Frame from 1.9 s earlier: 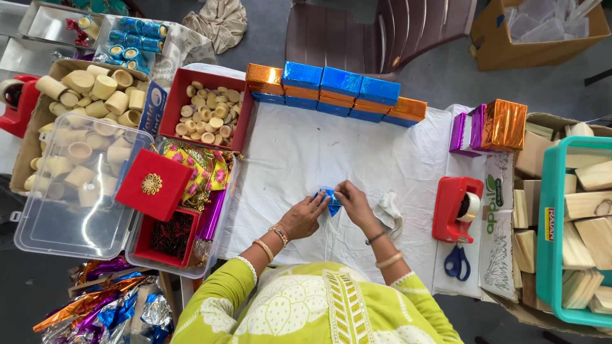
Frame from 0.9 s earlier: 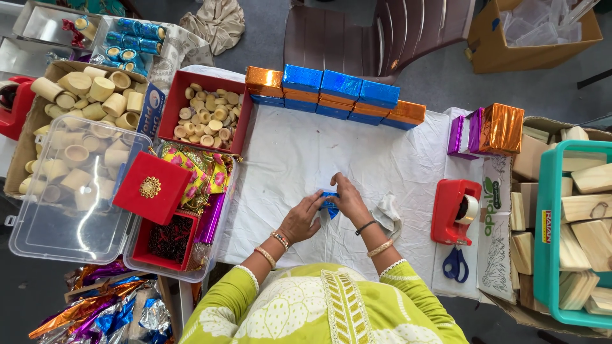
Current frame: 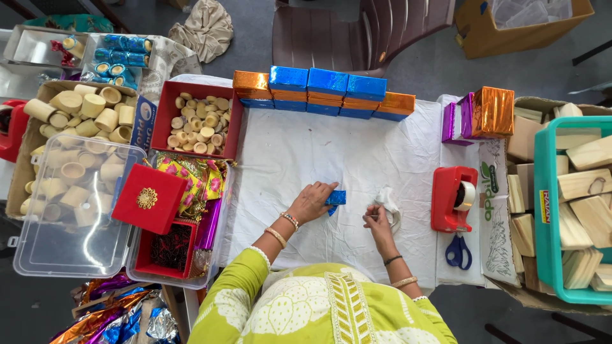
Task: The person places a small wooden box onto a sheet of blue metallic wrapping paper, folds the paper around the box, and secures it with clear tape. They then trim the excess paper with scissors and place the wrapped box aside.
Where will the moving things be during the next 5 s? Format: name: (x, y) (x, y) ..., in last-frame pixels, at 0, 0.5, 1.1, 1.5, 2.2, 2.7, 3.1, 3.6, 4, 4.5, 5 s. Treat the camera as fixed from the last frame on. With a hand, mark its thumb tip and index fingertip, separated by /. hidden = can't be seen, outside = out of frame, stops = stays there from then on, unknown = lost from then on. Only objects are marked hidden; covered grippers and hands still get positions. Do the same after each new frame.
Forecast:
wooden block in blue metallic wrapping paper: (336, 199) (338, 188) (341, 192) (341, 194) (341, 195) (340, 198) (341, 198) (340, 195) (342, 192) (345, 195) (350, 194)
left hand: (330, 208)/(336, 182) (319, 186)/(316, 176) (323, 204)/(315, 177) (332, 201)/(333, 182) (336, 195)/(334, 187) (336, 197)/(335, 186) (336, 197)/(336, 188) (336, 195)/(335, 187) (342, 199)/(336, 187) (343, 197)/(339, 187) (346, 195)/(342, 186)
right hand: (364, 215)/(368, 209) (352, 216)/(355, 199) (342, 202)/(349, 182) (341, 204)/(344, 184) (342, 196)/(350, 182) (358, 192)/(357, 184) (352, 208)/(352, 203) (345, 197)/(348, 190) (346, 194)/(352, 181) (352, 196)/(358, 185) (362, 187)/(367, 184)

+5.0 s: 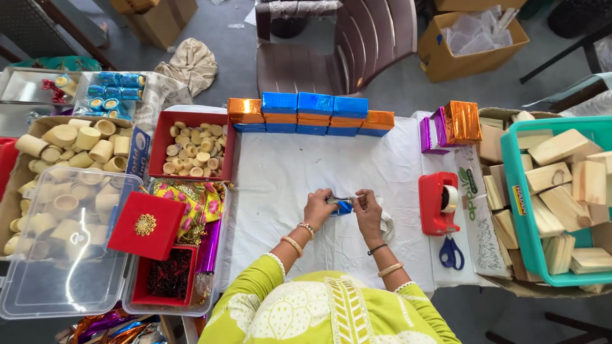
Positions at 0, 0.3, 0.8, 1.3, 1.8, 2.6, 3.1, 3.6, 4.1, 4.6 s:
left hand: (338, 207)/(333, 199) (338, 206)/(334, 199) (341, 207)/(335, 201) (341, 208)/(336, 200) (331, 216)/(321, 205) (327, 208)/(323, 206) (330, 205)/(327, 203) (328, 209)/(326, 207) (331, 208)/(326, 200) (329, 202)/(325, 202)
right hand: (352, 198)/(357, 194) (347, 209)/(357, 197) (347, 208)/(353, 198) (345, 211)/(347, 201) (342, 208)/(343, 199) (336, 207)/(341, 198) (338, 206)/(341, 197) (337, 206)/(340, 198) (337, 204)/(341, 196) (339, 214)/(335, 205)

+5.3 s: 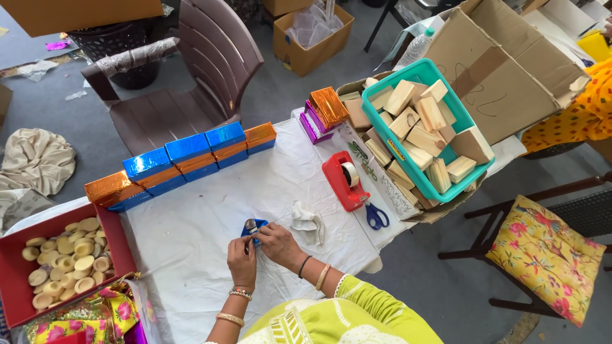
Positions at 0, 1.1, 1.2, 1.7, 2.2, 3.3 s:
left hand: (251, 240)/(249, 238) (261, 252)/(259, 241) (260, 252)/(260, 241) (254, 244)/(247, 233) stops
right hand: (264, 242)/(255, 236) (265, 236)/(259, 223) (264, 235)/(258, 222) (263, 233)/(258, 220) (264, 234)/(255, 228) (265, 238)/(264, 237)

